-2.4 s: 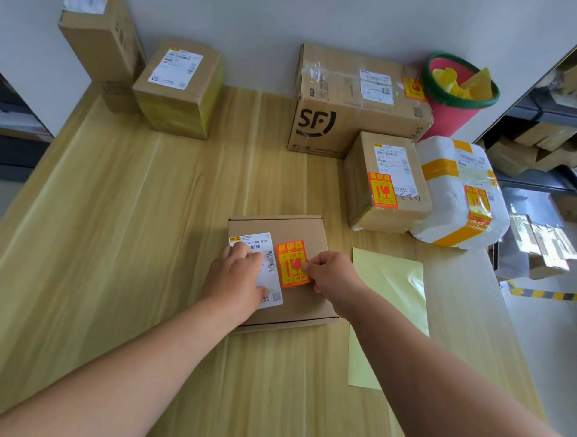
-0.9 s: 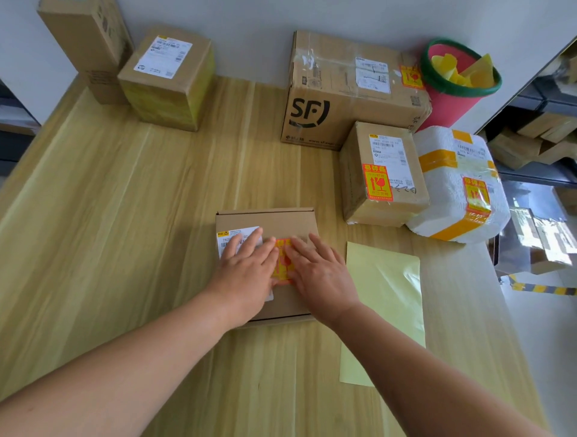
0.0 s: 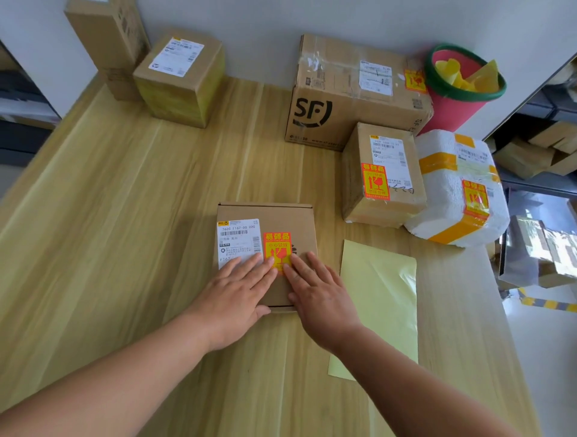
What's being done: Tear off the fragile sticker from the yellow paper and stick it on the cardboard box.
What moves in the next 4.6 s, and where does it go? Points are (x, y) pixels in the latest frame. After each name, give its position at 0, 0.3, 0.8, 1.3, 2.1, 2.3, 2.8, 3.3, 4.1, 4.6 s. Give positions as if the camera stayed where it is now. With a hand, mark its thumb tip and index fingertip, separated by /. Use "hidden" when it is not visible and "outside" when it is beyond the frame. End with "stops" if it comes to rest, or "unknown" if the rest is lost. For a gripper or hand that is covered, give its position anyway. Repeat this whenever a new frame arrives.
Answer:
flat cardboard mailer box: (267, 255) (268, 257) (287, 206) (305, 167) (298, 159) stops
red and yellow fragile sticker: (279, 251) (278, 253) (298, 201) (313, 161) stops
empty yellow backing paper: (377, 306) (377, 306) (377, 306) (377, 306) (377, 306) (377, 306) (377, 306) (377, 306) (377, 306) (366, 312)
cardboard box with yellow-taped sides: (181, 77) (181, 77) (181, 77) (181, 77) (181, 77) (182, 70) (171, 134) (186, 301) (285, 434) (285, 434)
left hand: (266, 308)/(262, 280) (269, 307)/(213, 243) (265, 244)/(250, 196) (274, 188)/(278, 169) (150, 69)/(117, 55) (156, 68)/(132, 61) (171, 162)/(134, 133) (196, 333)/(137, 293) (333, 383)/(303, 318) (367, 365)/(352, 302)
right hand: (291, 295)/(288, 275) (290, 315)/(315, 255) (313, 245)/(314, 208) (322, 203)/(321, 171) (189, 91)/(215, 75) (181, 84)/(197, 84) (194, 159)/(212, 150) (228, 320)/(249, 293) (370, 368)/(385, 326) (390, 360)/(390, 335)

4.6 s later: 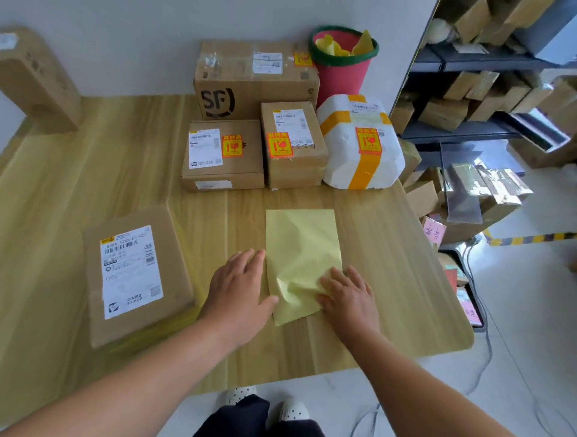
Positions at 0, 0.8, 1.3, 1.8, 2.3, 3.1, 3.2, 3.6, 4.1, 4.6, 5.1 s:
empty yellow backing paper: (303, 261) (288, 209) (358, 146) (396, 142) (392, 104) (384, 97) (382, 94) (400, 33) (370, 2) (342, 47) (348, 32)
left hand: (279, 285)/(259, 237) (271, 162)/(288, 165) (347, 116)/(353, 115) (393, 92)/(387, 88) (383, 82)/(389, 69) (407, 65)/(399, 74) (400, 59)/(391, 73) (353, 30)/(347, 48) (353, 56)/(349, 29) (349, 68)/(346, 42) (385, 72)/(379, 47)
right hand: (321, 291)/(321, 272) (391, 137)/(363, 149) (408, 135)/(398, 126) (439, 107)/(433, 104) (430, 96)/(426, 92) (408, 68)/(411, 62) (407, 60)/(411, 55) (438, 5)/outside outside (350, 38)/(339, 27) (399, 54)/(401, 41)

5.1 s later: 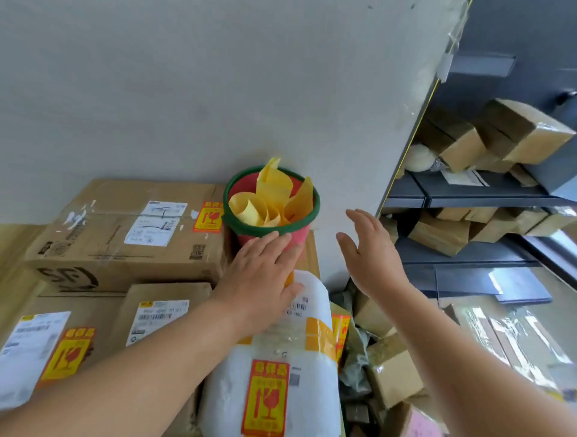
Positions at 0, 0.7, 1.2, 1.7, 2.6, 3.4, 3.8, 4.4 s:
yellow sheet of fragile stickers: (339, 332) (339, 332) (321, 343) (370, 303) hidden hidden hidden outside
left hand: (306, 277)/(303, 231) (371, 290)/(370, 261) (367, 276)/(368, 245) (377, 276)/(380, 242) unknown
right hand: (340, 232)/(348, 209) (354, 324)/(359, 307) (335, 321)/(334, 315) (383, 288)/(381, 289) unknown

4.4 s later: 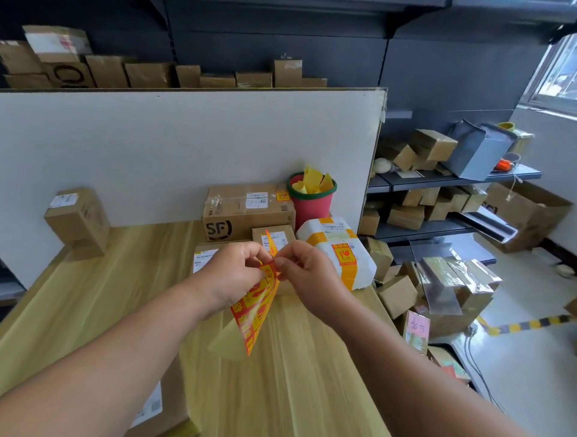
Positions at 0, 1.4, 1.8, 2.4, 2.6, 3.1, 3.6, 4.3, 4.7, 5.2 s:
cardboard box with yellow-taped sides: (162, 407) (162, 407) (162, 407) (162, 407) (162, 407) (159, 357) (151, 342) stops
yellow sheet of fragile stickers: (251, 306) (257, 384) stops
red and yellow fragile sticker: (271, 248) (251, 289) (189, 299) (139, 319) (150, 320) (162, 335) (126, 362) (126, 369) stops
left hand: (264, 273)/(275, 269) (236, 323)/(240, 299) (170, 304)/(172, 309) (126, 314)/(121, 314) (130, 319)/(127, 309) (143, 365)/(139, 316) (105, 353)/(113, 340) (105, 369)/(110, 355) (106, 370)/(113, 354) (113, 367)/(119, 355)
right hand: (276, 260)/(275, 266) (266, 288)/(260, 289) (201, 296)/(198, 294) (149, 309)/(148, 315) (161, 312)/(157, 319) (173, 331)/(170, 335) (140, 352)/(135, 356) (140, 357)/(133, 363) (138, 359)/(132, 365) (138, 362)/(143, 361)

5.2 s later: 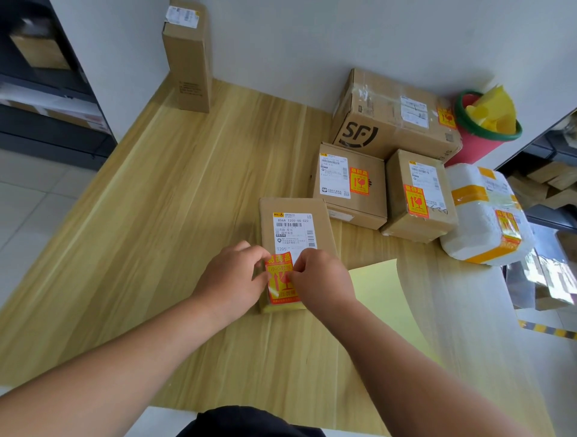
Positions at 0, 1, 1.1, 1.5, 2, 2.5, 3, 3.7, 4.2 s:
cardboard box with yellow-taped sides: (297, 253) (297, 253) (297, 253) (297, 253) (297, 253) (297, 253) (265, 159) (303, 89) (318, 102)
red and yellow fragile sticker: (282, 278) (281, 277) (281, 278) (283, 277) (283, 275) (278, 277) (244, 170) (287, 93) (302, 105)
left hand: (270, 269)/(273, 257) (282, 304)/(262, 284) (282, 308)/(261, 285) (278, 303)/(262, 271) (276, 318)/(265, 292) (290, 303)/(253, 270) (252, 192)/(241, 182) (287, 104)/(277, 88) (300, 113)/(296, 100)
right hand: (290, 271)/(295, 272) (290, 297)/(292, 272) (292, 297)/(290, 267) (304, 298)/(298, 258) (304, 315)/(287, 277) (312, 301)/(332, 244) (274, 195)/(302, 152) (308, 115)/(327, 84) (307, 116)/(318, 91)

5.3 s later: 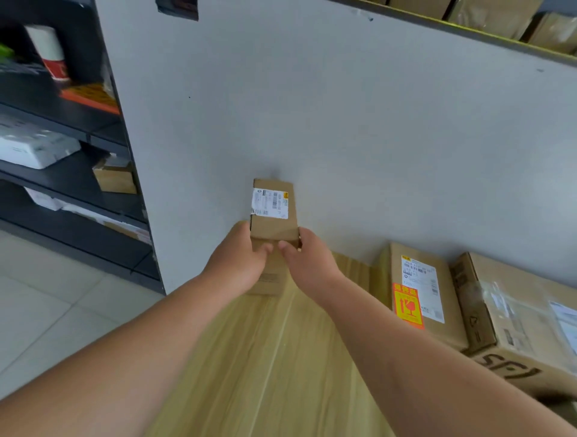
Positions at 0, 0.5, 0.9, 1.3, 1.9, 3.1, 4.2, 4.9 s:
tall narrow cardboard box: (273, 230) (359, 404) outside outside outside stops
left hand: (270, 241)/(267, 229) outside outside outside unknown
right hand: (282, 240)/(285, 239) outside/(415, 392) outside outside outside unknown

